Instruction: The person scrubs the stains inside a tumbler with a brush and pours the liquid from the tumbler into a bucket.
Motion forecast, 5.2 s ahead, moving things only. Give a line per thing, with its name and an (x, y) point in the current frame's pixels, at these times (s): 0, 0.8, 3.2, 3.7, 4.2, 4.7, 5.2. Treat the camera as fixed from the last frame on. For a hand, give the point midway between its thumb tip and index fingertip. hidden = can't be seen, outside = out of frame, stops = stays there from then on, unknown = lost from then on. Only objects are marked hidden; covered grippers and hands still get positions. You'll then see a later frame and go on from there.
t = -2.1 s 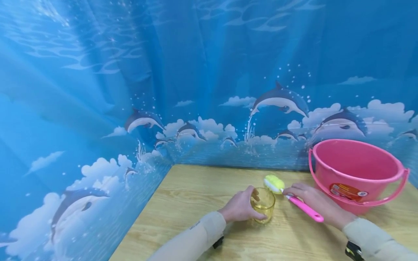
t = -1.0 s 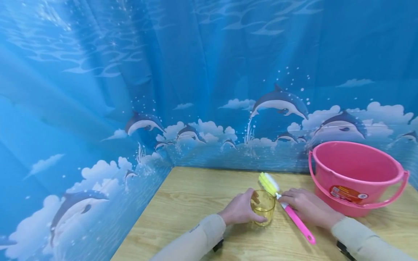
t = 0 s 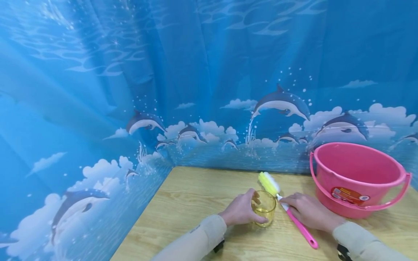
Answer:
clear yellow tumbler: (263, 208) (263, 208) (267, 209) (279, 194) (293, 177) (303, 164) (314, 155)
left hand: (264, 210) (264, 210) (268, 210) (281, 196) (294, 178) (304, 163) (315, 153)
right hand: (283, 204) (298, 202) unknown

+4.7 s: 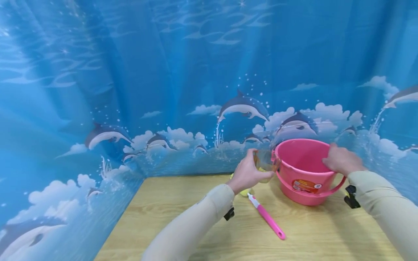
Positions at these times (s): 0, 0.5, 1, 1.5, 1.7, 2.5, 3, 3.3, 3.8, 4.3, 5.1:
clear yellow tumbler: (266, 162) (275, 152) (280, 147) (282, 146) (283, 145) (289, 146) (290, 146) (291, 146) (292, 147) (294, 148) (296, 149)
left hand: (267, 161) (276, 151) (279, 145) (284, 145) (285, 146) (290, 147) (291, 148) (292, 148) (293, 149) stops

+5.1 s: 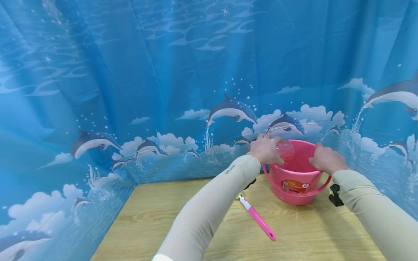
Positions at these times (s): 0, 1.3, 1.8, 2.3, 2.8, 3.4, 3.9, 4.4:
clear yellow tumbler: (283, 150) (268, 150) (259, 162) (248, 172) (234, 184) (218, 196) (212, 197) (211, 198)
left hand: (283, 151) (267, 148) (261, 157) (249, 170) (234, 183) (218, 194) (211, 196) (210, 196)

